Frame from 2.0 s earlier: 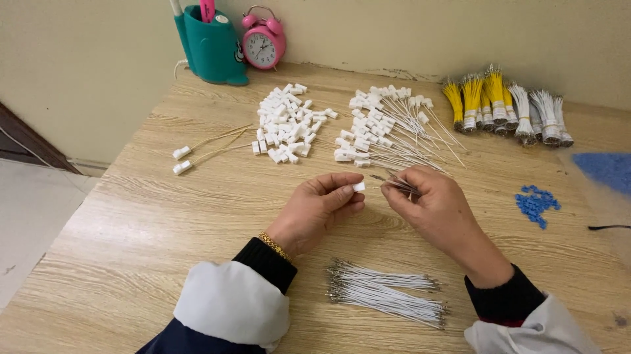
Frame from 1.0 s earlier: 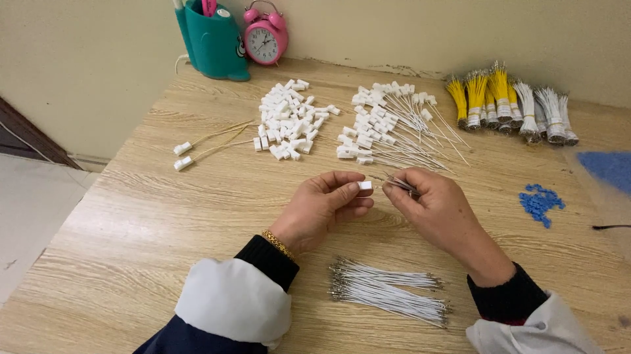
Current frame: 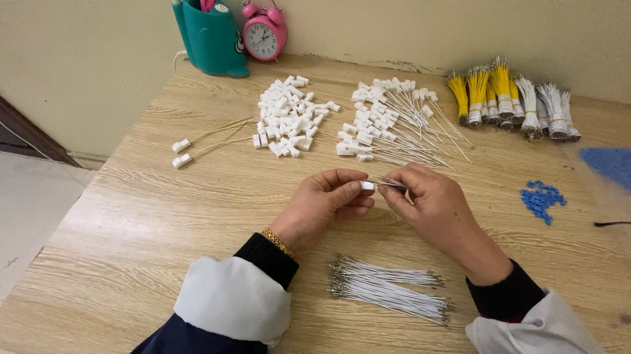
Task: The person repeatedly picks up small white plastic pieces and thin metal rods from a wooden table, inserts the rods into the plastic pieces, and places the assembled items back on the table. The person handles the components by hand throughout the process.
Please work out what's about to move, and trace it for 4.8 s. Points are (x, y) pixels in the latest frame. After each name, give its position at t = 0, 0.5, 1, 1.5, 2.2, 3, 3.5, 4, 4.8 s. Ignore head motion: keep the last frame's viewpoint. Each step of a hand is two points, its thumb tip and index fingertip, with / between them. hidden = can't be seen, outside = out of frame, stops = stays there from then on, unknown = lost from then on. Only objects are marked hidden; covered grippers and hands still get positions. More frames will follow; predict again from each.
white plastic connector: (367, 186) (363, 183) (367, 167) stops
small bunch of white wires: (394, 184) (389, 182) (406, 161) (396, 179) (402, 180) (403, 180) stops
left hand: (360, 184)/(366, 177) (344, 177)/(346, 162) (302, 166)/(301, 161) (351, 182)/(354, 170) (365, 183)/(369, 177) (345, 166)/(350, 159) stops
right hand: (384, 189)/(382, 188) (383, 187)/(378, 188) (401, 165)/(393, 164) (380, 184)/(377, 192) (376, 184)/(378, 183) (382, 187)/(383, 182) (383, 187)/(384, 180) (383, 188)/(382, 185) (386, 191)/(384, 190)

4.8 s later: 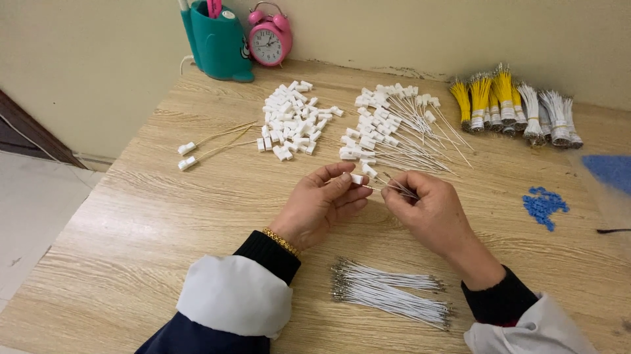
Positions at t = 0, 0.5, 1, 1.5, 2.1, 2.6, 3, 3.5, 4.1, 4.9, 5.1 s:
white plastic connector: (356, 179) (362, 183) (368, 186) (360, 174) stops
small bunch of white wires: (401, 189) (400, 190) (396, 190) (402, 171) (382, 188) (377, 190) (376, 188) (380, 181) (398, 181) (405, 184) (405, 186)
left hand: (348, 175)/(352, 167) (356, 179)/(360, 172) (361, 185)/(362, 177) (293, 167)/(293, 155) (330, 184)/(327, 180) (367, 189)/(368, 185) (372, 190)/(369, 189) (368, 191)/(368, 186) (353, 181)/(358, 166) (350, 179)/(360, 174) (349, 177)/(361, 173)
right hand: (388, 196)/(385, 194) (384, 196)/(381, 195) (380, 191)/(378, 190) (399, 175)/(391, 174) (379, 193)/(379, 201) (377, 191)/(375, 196) (379, 187)/(374, 190) (383, 179)/(377, 187) (383, 191)/(384, 188) stops

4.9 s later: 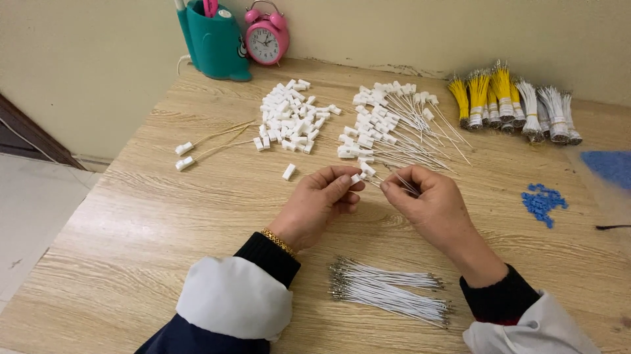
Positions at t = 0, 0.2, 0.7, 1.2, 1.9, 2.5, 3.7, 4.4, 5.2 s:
small bunch of white wires: (403, 182) (403, 183) (401, 185) (399, 186) (395, 188) (400, 184) (386, 186) (388, 176) (377, 179)
left hand: (348, 177)/(359, 172) (347, 175)/(359, 171) (347, 175)/(358, 172) (354, 181)/(359, 177) (358, 180)/(364, 179) (352, 177)/(357, 177) (359, 180)/(360, 177) (342, 179)/(350, 166) (362, 182)/(362, 180)
right hand: (384, 188)/(386, 183) (384, 191)/(386, 187) (386, 194)/(383, 193) (383, 199)/(382, 196) (375, 193)/(375, 190) (383, 192)/(385, 189) (370, 191)/(369, 188) (384, 179)/(372, 180) (381, 176)/(372, 184)

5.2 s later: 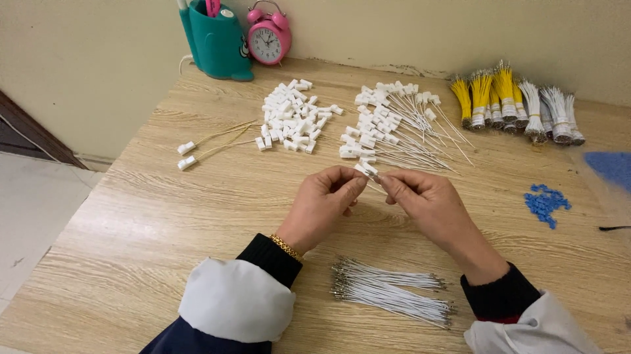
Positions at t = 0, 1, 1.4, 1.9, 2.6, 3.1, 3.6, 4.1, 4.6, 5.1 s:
small bunch of white wires: (379, 179) (376, 187) (383, 182) (395, 183) (402, 182) (399, 182) (394, 183) (391, 186) (390, 186) (386, 187)
left hand: (364, 182)/(364, 180) (362, 185)/(363, 186) (358, 185)/(361, 189) (349, 171)/(356, 169) (343, 169)/(346, 163) (344, 169)/(345, 162) (350, 173)/(351, 165) (353, 174)/(355, 167) stops
right hand: (383, 176)/(374, 184) (376, 193)/(374, 193) (382, 182)/(378, 184) (379, 185)/(379, 186) (382, 186)/(382, 183) (382, 185)/(383, 181) (382, 186)/(380, 182) (379, 190)/(377, 186) (379, 188)/(377, 186) (370, 191)/(369, 188)

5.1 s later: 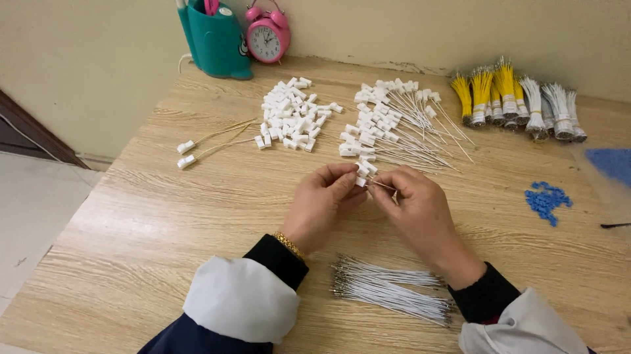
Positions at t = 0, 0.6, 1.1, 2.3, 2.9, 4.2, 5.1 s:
white plastic connector: hidden hidden hidden (352, 178) (355, 179) (363, 183) (343, 190)
small bunch of white wires: (385, 186) (395, 168) (377, 181) (394, 191) (387, 189) hidden hidden
left hand: (356, 174)/(357, 169) (308, 166)/(313, 153) (324, 185)/(328, 163) (344, 177)/(349, 169) (349, 175)/(352, 170) (359, 178)/(358, 172) (366, 294)/(368, 285)
right hand: (369, 189)/(368, 187) (396, 170)/(386, 166) (378, 186)/(375, 183) (381, 187)/(376, 188) (380, 184)/(379, 187) (373, 183)/(371, 186) (391, 269)/(392, 262)

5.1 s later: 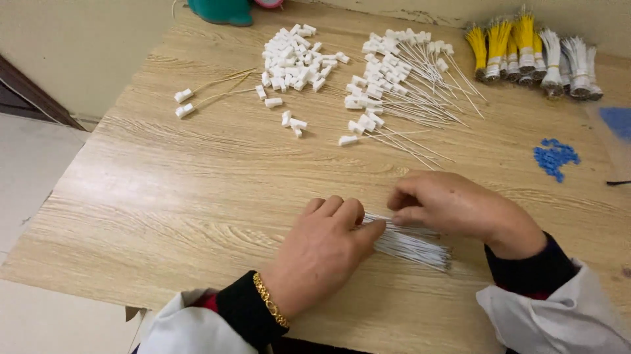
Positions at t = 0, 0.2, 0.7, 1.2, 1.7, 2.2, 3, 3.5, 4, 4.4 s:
bundle of white metal-tipped wires: (388, 222) (388, 222) (383, 203) (381, 210) (385, 188) (410, 173) (448, 100) (410, 125) (397, 149) (399, 150)
left hand: (370, 239)/(373, 231) (375, 246)/(388, 238) (376, 264)/(388, 250) (378, 253)/(381, 260) (375, 261)/(382, 263) (381, 228)/(359, 178) (372, 157)/(374, 160) (362, 84)/(376, 81) (334, 108)/(337, 100) (301, 130)/(302, 121)
right hand: (395, 220)/(395, 214) (413, 234)/(409, 219) (401, 214)/(403, 212) (413, 217)/(422, 221) (413, 198)/(412, 198) (428, 182)/(438, 190) (460, 108)/(451, 121) (420, 122)/(422, 152) (401, 153)/(401, 169) (397, 160)/(392, 165)

